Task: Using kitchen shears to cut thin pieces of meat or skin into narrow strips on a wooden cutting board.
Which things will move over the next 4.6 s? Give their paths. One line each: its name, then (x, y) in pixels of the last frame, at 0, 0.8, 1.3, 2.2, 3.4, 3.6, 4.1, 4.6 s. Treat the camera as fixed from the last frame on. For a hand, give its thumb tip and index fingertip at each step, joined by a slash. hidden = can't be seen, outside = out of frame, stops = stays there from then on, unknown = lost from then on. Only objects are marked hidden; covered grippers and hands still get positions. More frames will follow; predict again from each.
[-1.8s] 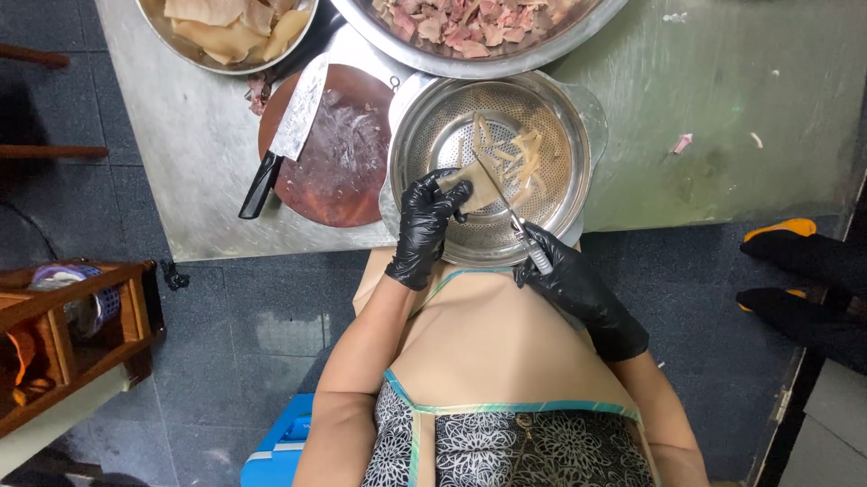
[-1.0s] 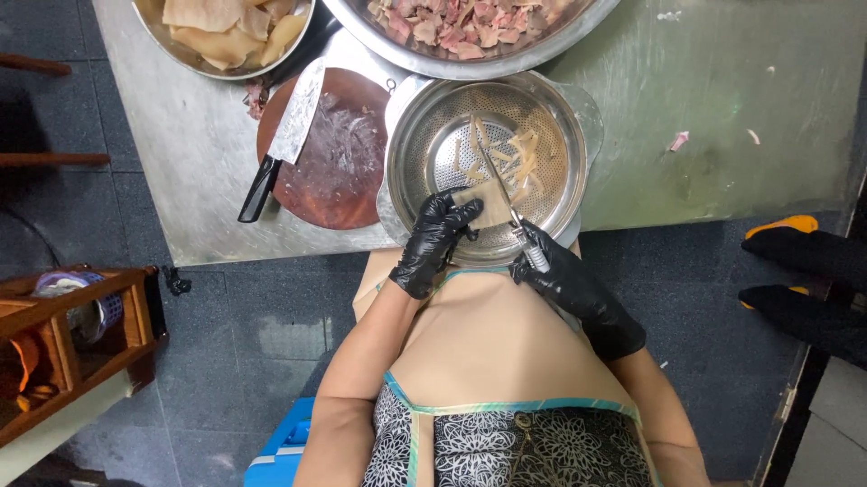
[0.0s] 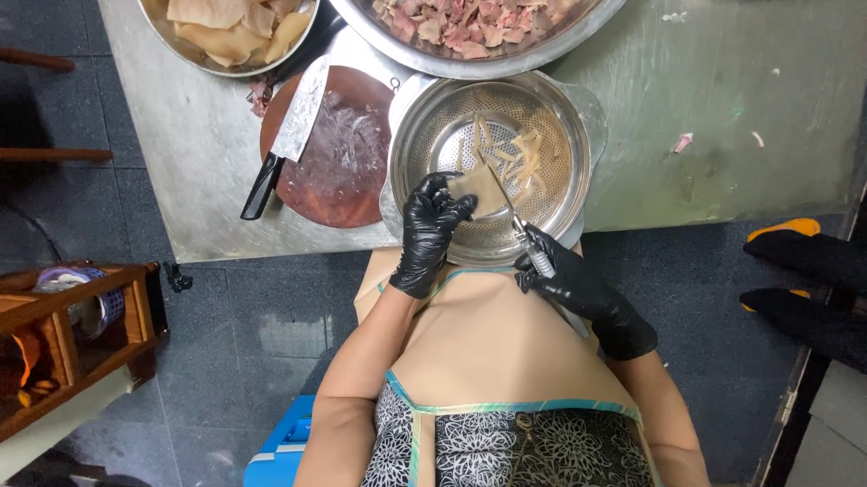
squarish piece of pale skin: (478, 191) (472, 193) (464, 182) (471, 194) (487, 207) (460, 170) (482, 191) (484, 191)
left hand: (472, 193)/(455, 170) (466, 188)/(458, 175) (457, 179)/(447, 166) (466, 188)/(460, 173) (476, 203)/(473, 192) (459, 183)/(446, 184) (481, 202)/(471, 191) (478, 204)/(468, 191)
right hand: (524, 275)/(524, 215) (522, 280)/(523, 236) (520, 288)/(522, 233) (513, 278)/(518, 239) (526, 272)/(527, 228) (530, 276)/(533, 225) (522, 278)/(524, 228) (522, 279)/(524, 230)

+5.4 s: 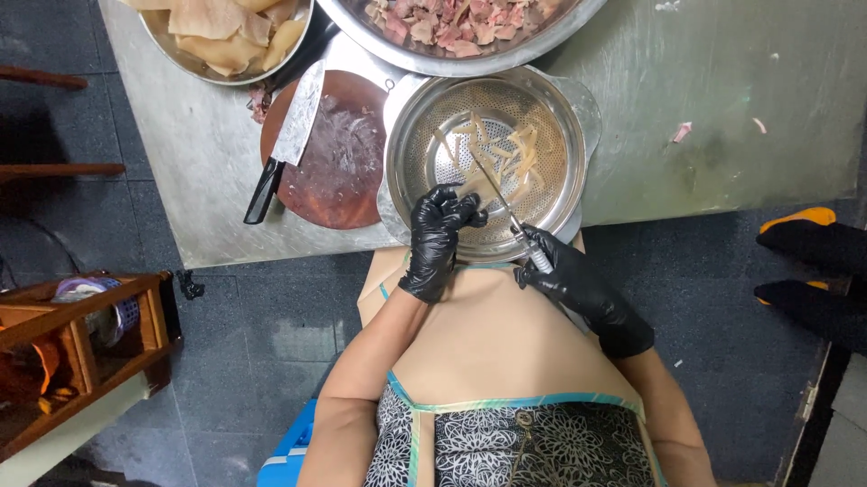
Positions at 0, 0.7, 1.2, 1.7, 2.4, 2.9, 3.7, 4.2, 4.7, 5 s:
squarish piece of pale skin: (478, 189) (472, 184) (475, 189) (465, 176) (478, 187) (474, 181) (478, 185) (485, 192) (495, 199) (474, 180)
left hand: (477, 197)/(467, 188) (468, 193)/(464, 183) (474, 198)/(469, 191) (462, 188)/(448, 169) (469, 192)/(459, 186) (467, 191)/(455, 180) (475, 194)/(463, 182) (482, 199)/(471, 186) (489, 207)/(481, 194) (476, 192)/(462, 173)

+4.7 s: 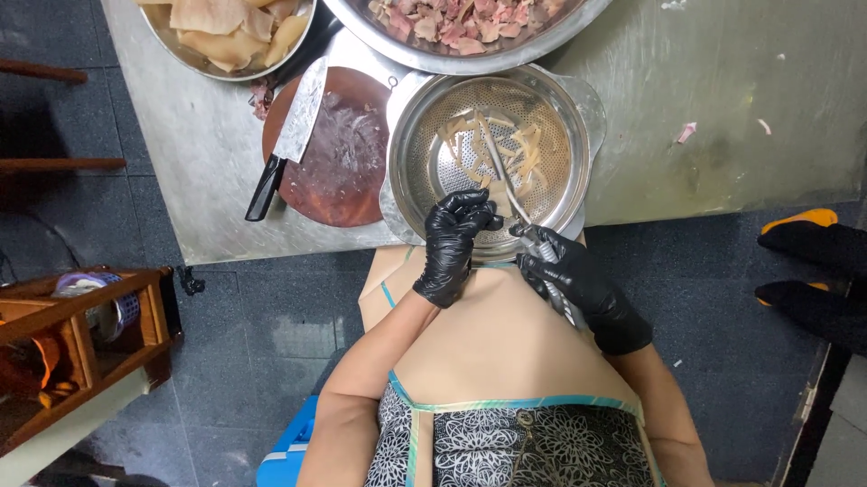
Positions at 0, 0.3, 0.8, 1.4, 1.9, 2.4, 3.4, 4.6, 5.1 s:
metal kitchen shears: (524, 219) (515, 224) (511, 221) (514, 220) (516, 221) (510, 216) (512, 214) (604, 212) (624, 211)
squarish piece of pale skin: (497, 198) (477, 179) (481, 180) (482, 182) (475, 173) (485, 181) (478, 175) hidden hidden
left hand: (491, 206)/(483, 193) (478, 190)/(464, 172) (484, 189)/(470, 176) (485, 193)/(474, 180) (475, 183)/(463, 167) (487, 191)/(472, 173) (478, 189)/(462, 169) (466, 177)/(457, 134) (542, 143)/(537, 135)
right hand: (522, 258)/(523, 224) (518, 279)/(521, 232) (507, 276)/(513, 227) (510, 271)/(515, 230) (505, 271)/(515, 226) (499, 269)/(505, 225) (497, 268)/(510, 222) (561, 240)/(575, 212) (576, 239)/(589, 209)

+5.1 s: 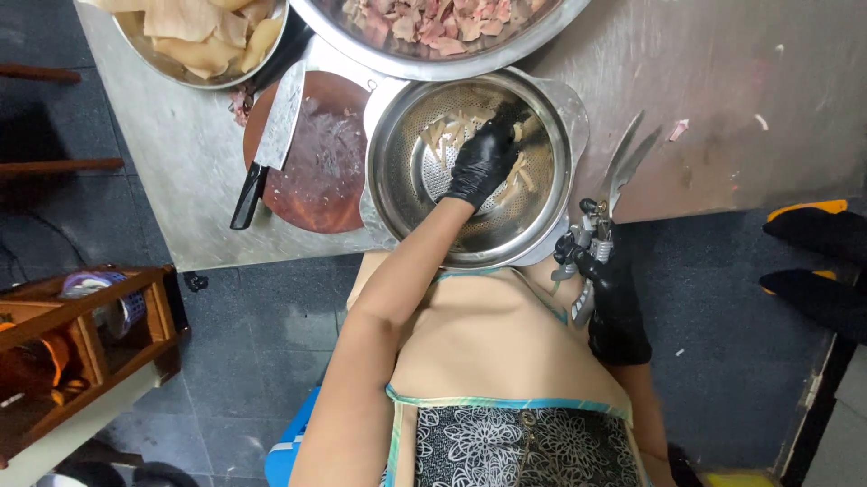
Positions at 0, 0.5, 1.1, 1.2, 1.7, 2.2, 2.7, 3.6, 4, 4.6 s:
metal kitchen shears: (604, 216) (583, 181) (482, 174) stops
small narrow strip of skin: (518, 131) (501, 168) (462, 220) (475, 226) (486, 241) (494, 246) (507, 257) (510, 257) (509, 261) (498, 261)
left hand: (524, 144)/(519, 135) (499, 183)/(493, 159) (454, 230)/(451, 215) (464, 231)/(463, 217) (477, 247)/(480, 237) (483, 250)/(484, 239) (494, 261)/(501, 259) (496, 260)/(504, 256) (497, 264)/(505, 261) (487, 255)/(494, 253)
right hand: (556, 245)/(569, 215) (556, 217)/(596, 173) (487, 218)/(488, 203) (489, 218)/(491, 204) (496, 212)/(498, 199) (536, 236)/(540, 224) (529, 225)/(531, 215) (536, 238)/(537, 229) (535, 232)/(535, 225) (557, 226)/(556, 219)

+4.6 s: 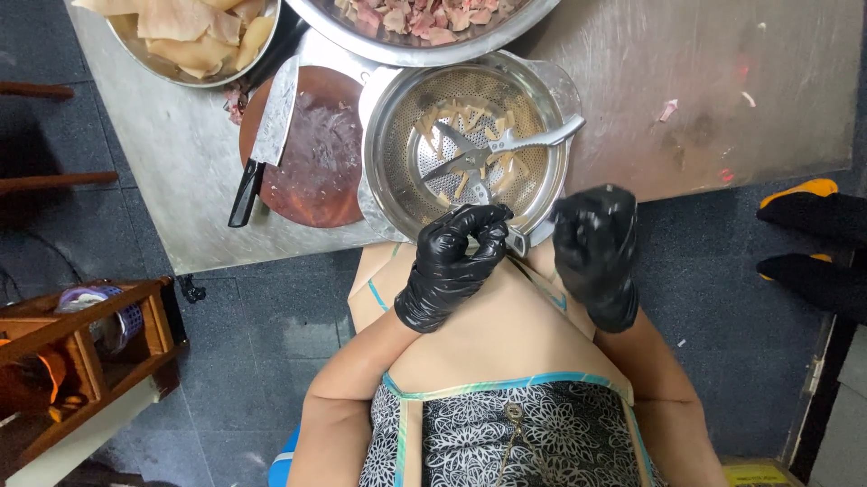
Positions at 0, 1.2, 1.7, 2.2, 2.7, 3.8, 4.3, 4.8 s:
black-handled chef's knife: (267, 143) (267, 143) (275, 139) (280, 155) (489, 66) (532, 215) (675, 114) (827, 305)
small narrow strip of skin: (509, 225) (463, 198) (383, 206) (316, 212) (363, 182) (504, 229) hidden hidden
left hand: (497, 220)/(504, 217) (460, 213)/(457, 187) (275, 180)/(269, 175) (314, 217)/(311, 216) (368, 198)/(356, 178) (525, 228)/(529, 214) (521, 204)/(528, 174) (398, 175)/(402, 159)
right hand: (566, 190)/(565, 182) (506, 152)/(497, 143) (311, 161)/(305, 161) (292, 198)/(291, 185) (492, 136)/(539, 66) (560, 260)/(571, 202) (687, 186)/(692, 142) (806, 313)/(801, 286)

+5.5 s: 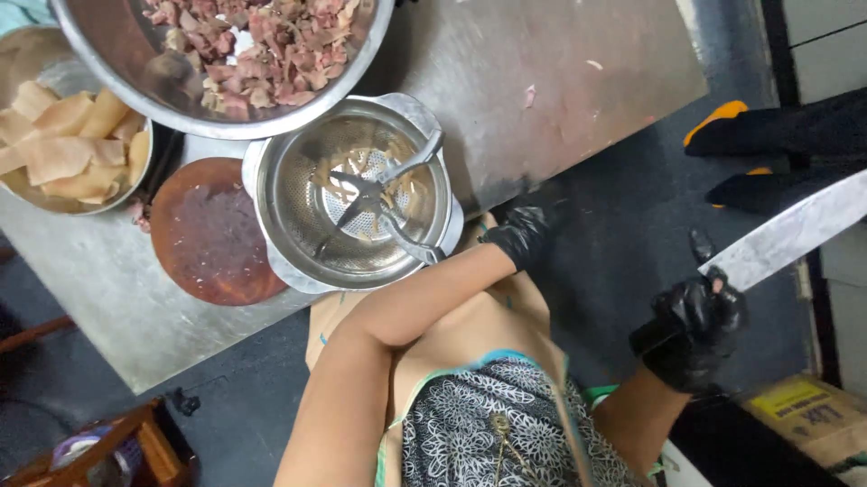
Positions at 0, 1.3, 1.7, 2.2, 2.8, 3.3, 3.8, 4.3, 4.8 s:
metal kitchen shears: (373, 193) (373, 193) (373, 193) (407, 181) (427, 176) (393, 201) (403, 223) (401, 225) (418, 221)
black-handled chef's knife: (752, 260) (189, 247) (198, 252) stops
broad sheet of pale skin: (57, 158) (57, 158) (57, 158) (66, 148) outside (294, 193) (336, 211) stops
left hand: (586, 225)/(611, 208) (209, 393)/(205, 389) (169, 291)/(145, 290) (136, 131)/(103, 123) outside (282, 181)/(264, 163) (319, 195)/(311, 183) stops
right hand: (722, 287)/(708, 283) (223, 270)/(204, 220) (399, 243)/(368, 176) (431, 243)/(396, 185) (457, 213)/(425, 155) (418, 258)/(401, 188) (415, 267)/(398, 209) (418, 268)/(403, 218) (429, 264)/(418, 217)

